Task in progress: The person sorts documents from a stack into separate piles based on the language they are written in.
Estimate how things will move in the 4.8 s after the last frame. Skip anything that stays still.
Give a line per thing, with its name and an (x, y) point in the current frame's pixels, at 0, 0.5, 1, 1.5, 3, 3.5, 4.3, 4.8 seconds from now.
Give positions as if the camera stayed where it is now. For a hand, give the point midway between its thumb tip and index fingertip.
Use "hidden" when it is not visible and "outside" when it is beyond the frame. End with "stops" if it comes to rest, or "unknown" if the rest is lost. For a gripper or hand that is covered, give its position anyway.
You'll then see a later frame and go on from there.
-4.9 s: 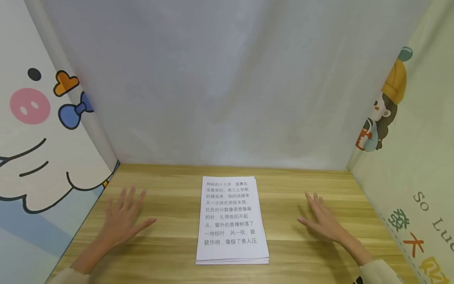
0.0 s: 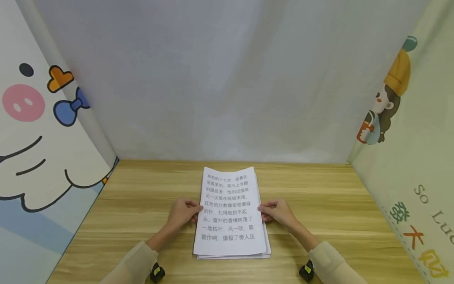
white sheet with Chinese text: (229, 210) (228, 207) (222, 204) (204, 210) (155, 213) (151, 217) stops
left hand: (200, 204) (198, 201) (190, 199) (173, 205) (127, 207) (123, 209) (126, 202) (153, 202)
right hand: (255, 204) (254, 202) (250, 200) (234, 204) (187, 207) (182, 210) (195, 205) (225, 201)

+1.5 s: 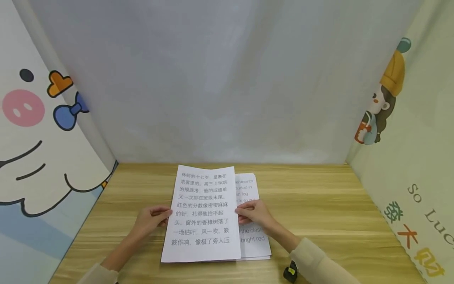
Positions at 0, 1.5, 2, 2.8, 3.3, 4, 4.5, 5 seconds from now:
white sheet with Chinese text: (204, 212) (155, 216) (151, 219) stops
left hand: (172, 207) (127, 210) (123, 212) (125, 205) (153, 205) (185, 206) (196, 210) (199, 212)
right hand: (233, 206) (186, 209) (182, 212) (194, 207) (225, 203) (263, 201) (261, 208) (258, 209)

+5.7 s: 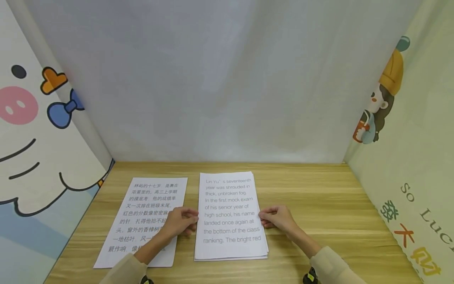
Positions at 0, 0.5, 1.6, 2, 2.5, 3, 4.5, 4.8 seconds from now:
white sheet with English text: (228, 212) (226, 214) (240, 209) (254, 208) (268, 206) (280, 206) (310, 212) (310, 213)
left hand: (197, 212) (195, 214) (207, 210) (222, 210) (234, 210) (246, 211) (276, 213) (276, 214)
right hand: (255, 210) (251, 210) (264, 206) (278, 205) (290, 202) (302, 202) (327, 210) (329, 211)

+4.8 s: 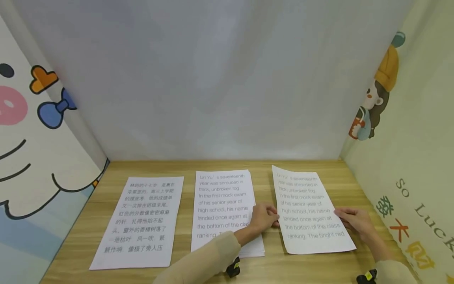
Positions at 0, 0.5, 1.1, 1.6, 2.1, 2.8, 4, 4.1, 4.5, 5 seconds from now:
left hand: (273, 211) (273, 209) (256, 204) (229, 203) (205, 203) (192, 208) (198, 211) (198, 211) (198, 209) (194, 206)
right hand: (326, 207) (330, 207) (319, 200) (292, 201) (276, 204) (261, 206) (252, 208) stops

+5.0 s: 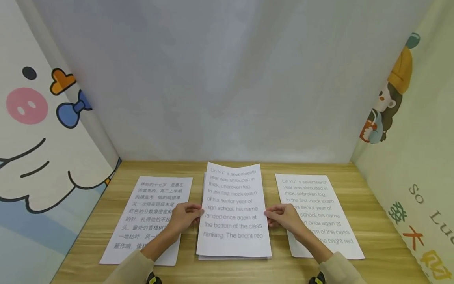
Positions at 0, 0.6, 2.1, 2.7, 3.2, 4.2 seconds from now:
white sheet with English text: (234, 208) (224, 208) (233, 206) (269, 202) (301, 206) (317, 213)
left hand: (202, 206) (192, 203) (201, 205) (235, 202) (265, 206) (281, 217)
right hand: (260, 208) (250, 208) (259, 203) (293, 200) (323, 207) (340, 217)

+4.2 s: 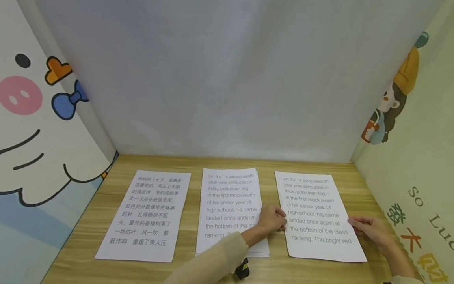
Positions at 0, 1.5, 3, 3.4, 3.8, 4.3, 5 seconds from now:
white sheet with English text: (231, 208) (231, 208) (229, 211) (228, 211) (230, 207) (239, 206) (260, 207)
left hand: (279, 215) (194, 207) (198, 207) (196, 207) (198, 204) (205, 202) (225, 205)
right hand: (338, 217) (262, 206) (253, 208) (254, 208) (257, 205) (264, 205) (285, 206)

